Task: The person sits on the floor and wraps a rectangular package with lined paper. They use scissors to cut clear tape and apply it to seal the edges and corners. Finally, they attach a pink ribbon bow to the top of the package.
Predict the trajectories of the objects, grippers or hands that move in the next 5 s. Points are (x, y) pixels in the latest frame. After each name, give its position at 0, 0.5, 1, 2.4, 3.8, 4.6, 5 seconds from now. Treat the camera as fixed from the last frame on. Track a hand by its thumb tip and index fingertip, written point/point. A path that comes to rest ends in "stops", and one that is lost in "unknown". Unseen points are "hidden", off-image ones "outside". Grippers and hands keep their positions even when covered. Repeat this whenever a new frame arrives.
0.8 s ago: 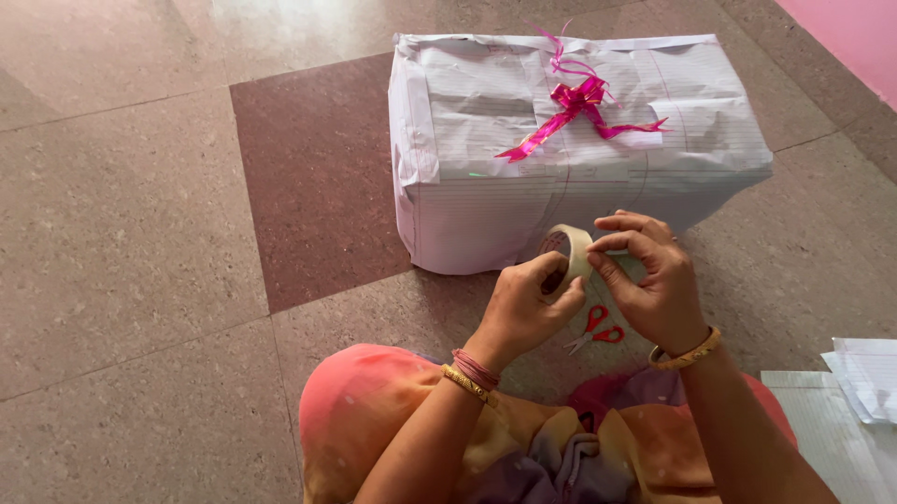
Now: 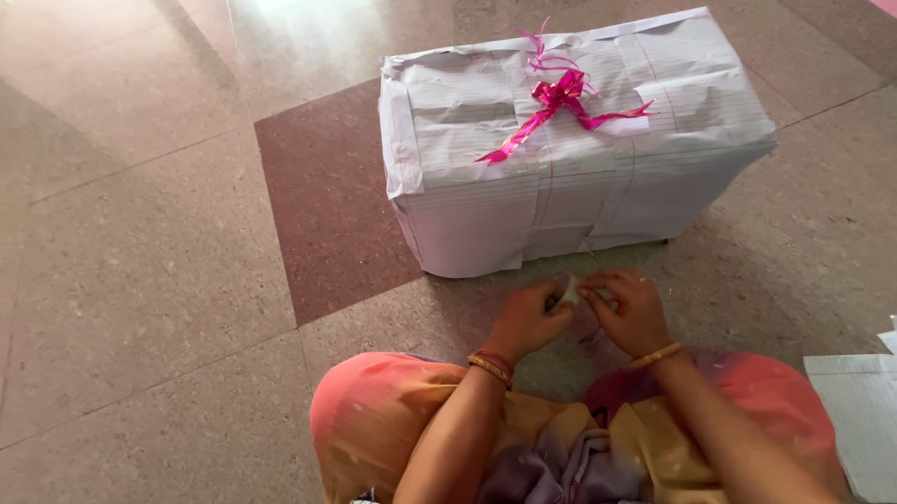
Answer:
roll of clear tape: (563, 293) (570, 306) (569, 319) (563, 307) (561, 309) (505, 314) (501, 326)
left hand: (570, 306)/(558, 301) (579, 321)/(569, 290) (579, 331)/(575, 277) (574, 306)/(582, 284) (574, 315)/(585, 280) (521, 318)/(521, 266) (517, 335)/(522, 279)
right hand: (583, 293)/(587, 285) (591, 309)/(596, 300) (590, 317)/(590, 309) (590, 286)/(594, 280) (602, 271)/(602, 262) (621, 331)/(613, 305) (618, 340)/(622, 323)

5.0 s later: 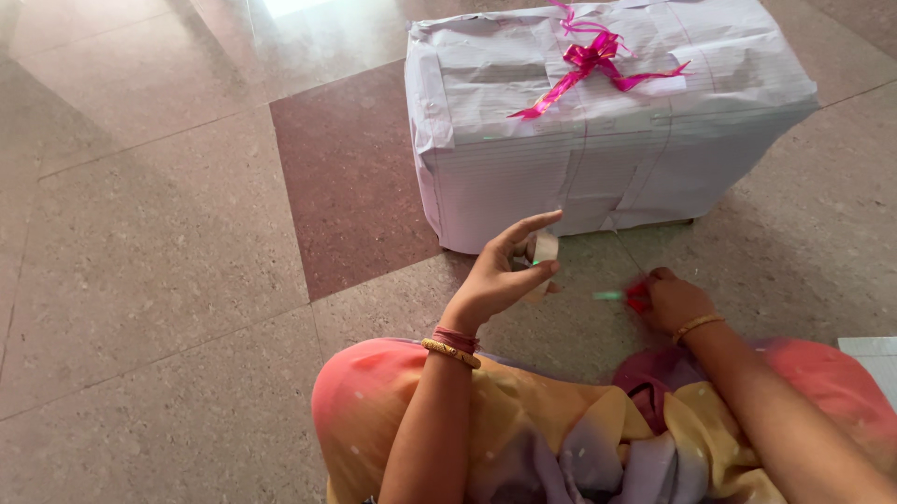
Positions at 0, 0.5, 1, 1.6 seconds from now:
roll of clear tape: (538, 262) (531, 292) (524, 303) (526, 308)
left hand: (555, 270)/(560, 215) (543, 306)/(573, 253) (538, 319)/(576, 267) (545, 328)/(581, 276)
right hand: (642, 310)/(645, 294) (645, 304)/(632, 297) (625, 333)/(631, 319) (618, 331)/(632, 321)

